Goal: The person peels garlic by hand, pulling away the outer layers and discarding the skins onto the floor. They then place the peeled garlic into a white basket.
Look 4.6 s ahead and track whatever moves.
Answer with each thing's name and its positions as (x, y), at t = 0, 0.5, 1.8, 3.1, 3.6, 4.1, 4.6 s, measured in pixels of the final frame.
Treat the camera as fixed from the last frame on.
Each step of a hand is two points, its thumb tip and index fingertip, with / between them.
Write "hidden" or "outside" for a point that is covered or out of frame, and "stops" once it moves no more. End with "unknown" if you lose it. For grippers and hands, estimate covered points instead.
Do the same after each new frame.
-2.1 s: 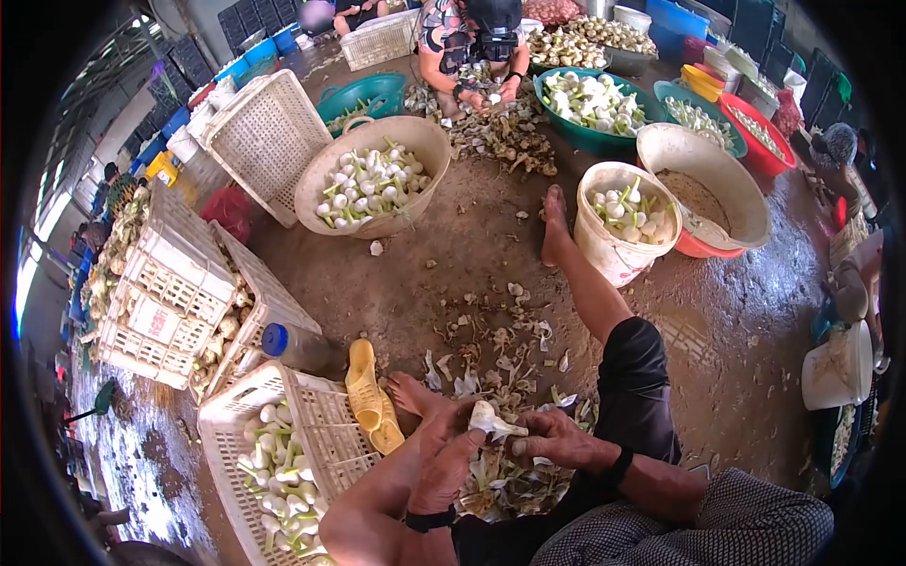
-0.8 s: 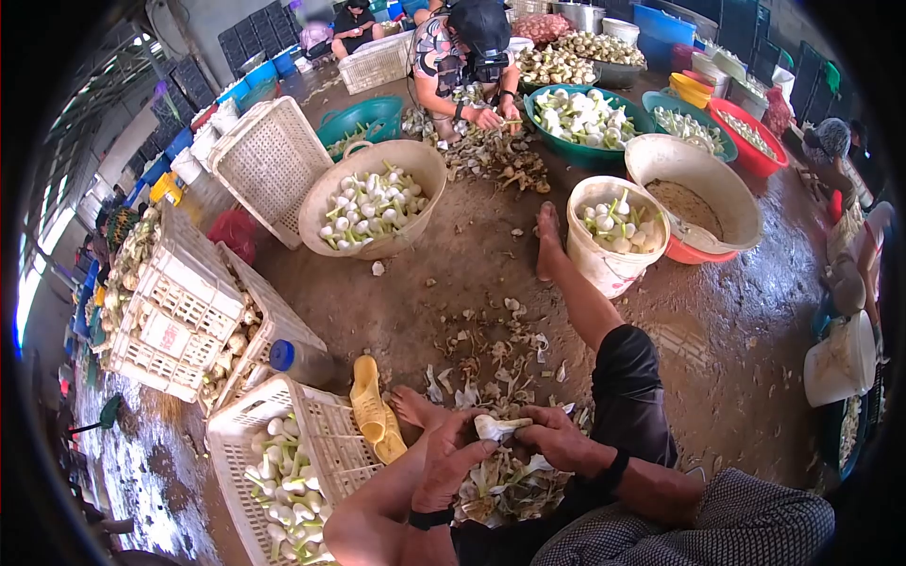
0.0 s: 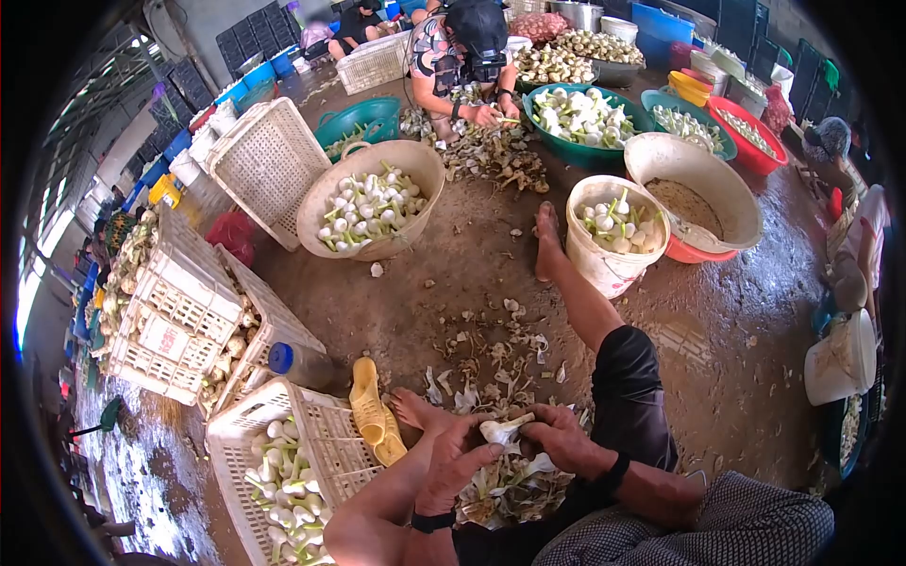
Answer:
left hand: (499, 447)/(495, 419) (501, 449)/(495, 421) (504, 449)/(493, 421) (480, 434)/(488, 413) (490, 437)/(496, 421) (489, 437)/(491, 416) (496, 440)/(493, 421)
right hand: (526, 428)/(513, 423) (527, 427)/(513, 426) (525, 433)/(516, 435) (516, 440)/(501, 437) (520, 434)/(507, 440) (521, 427)/(505, 438) (510, 441)/(506, 445)

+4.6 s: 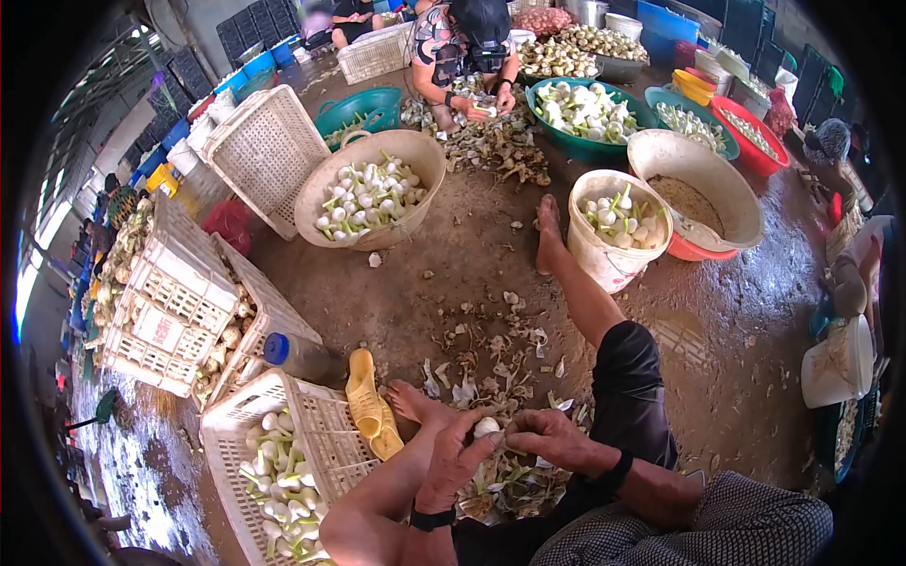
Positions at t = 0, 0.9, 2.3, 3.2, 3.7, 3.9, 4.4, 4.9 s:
white garlic bulb with green stem: (488, 429) (495, 438) (491, 450) (494, 429) (497, 427) stops
left hand: (497, 436)/(494, 416) (500, 446)/(501, 423) (481, 462)/(491, 427) (493, 437)/(491, 418) (500, 434)/(492, 418) (500, 433)/(491, 427) (499, 442)/(496, 428) (497, 444)/(496, 433)
right hand: (512, 437)/(507, 440) (517, 429)/(513, 443) (545, 396)/(530, 410) (518, 441)/(511, 432) (519, 426)/(512, 427) (518, 425)/(513, 426) stops

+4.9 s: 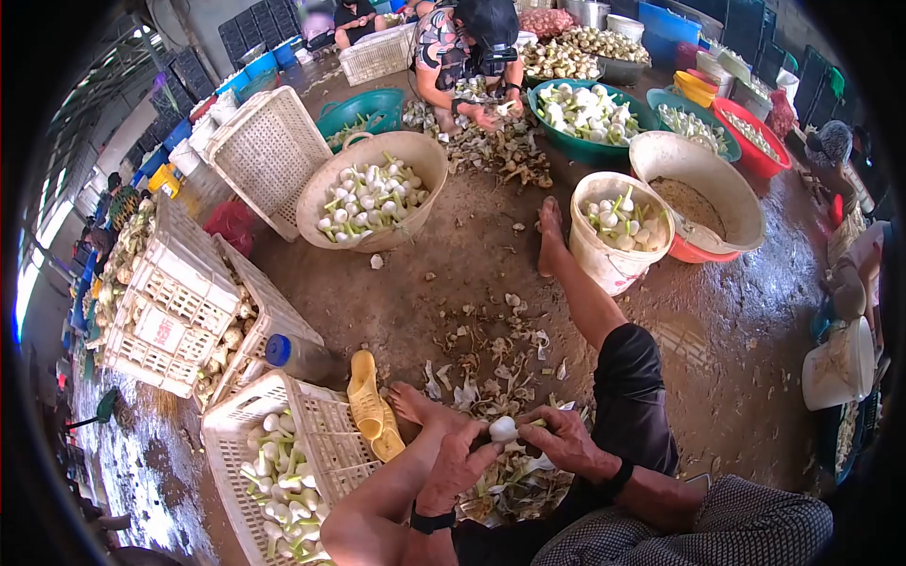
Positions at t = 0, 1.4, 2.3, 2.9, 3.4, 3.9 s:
white garlic bulb with green stem: (505, 429) (505, 429) (502, 430) (517, 429) (551, 408) (647, 191)
left hand: (498, 446)/(497, 435) (499, 448)/(495, 432) (487, 445)/(489, 436) (453, 422)/(458, 418) stops
right hand: (523, 427)/(521, 429) (524, 428)/(522, 429) (521, 429)/(520, 429) (537, 421)/(531, 432) (570, 399)/(563, 408) (654, 243)/(638, 240)

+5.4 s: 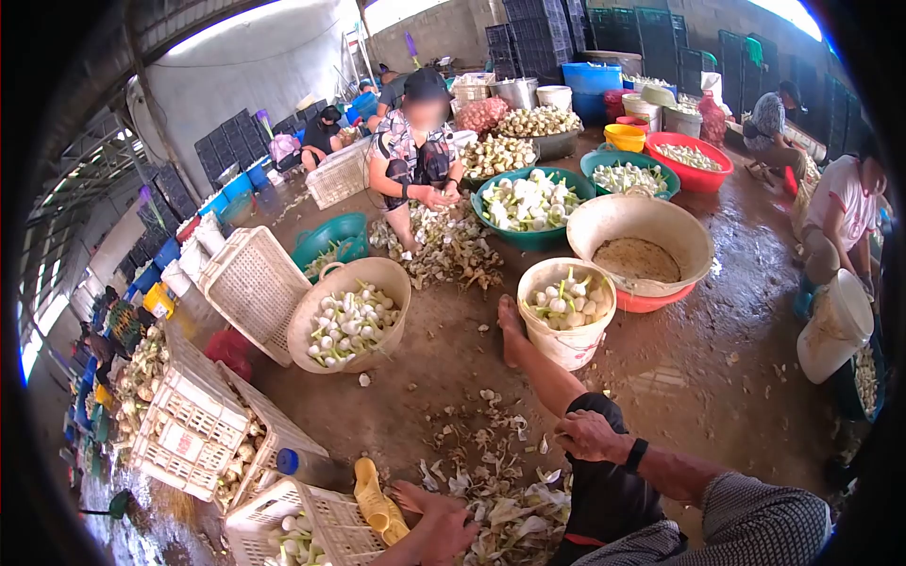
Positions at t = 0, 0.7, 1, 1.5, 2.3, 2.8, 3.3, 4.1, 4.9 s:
white plastic crate of peeled garlic: (300, 533) (300, 533) (300, 533) (300, 533) (300, 533) (300, 533) (300, 533) (300, 533) outside
pile of garlic skins: (515, 521) (515, 521) (515, 521) (515, 521) (515, 521) (520, 527) (514, 545) (484, 560) (494, 556)
left hand: (478, 557)/(483, 525) (479, 526)/(469, 521) (473, 532)/(471, 527) (477, 527)/(467, 519) (481, 505)/(468, 497) (535, 506)/(517, 488) (461, 495)/(446, 489) (561, 550)/(552, 553) outside
right hand: (561, 441)/(564, 436) (577, 412)/(576, 410) (578, 410)/(576, 406) (580, 408)/(578, 404) (584, 398)/(582, 389) (587, 389)/(584, 380) (590, 388)/(587, 378) (589, 387)/(586, 380) (582, 395)/(580, 390)

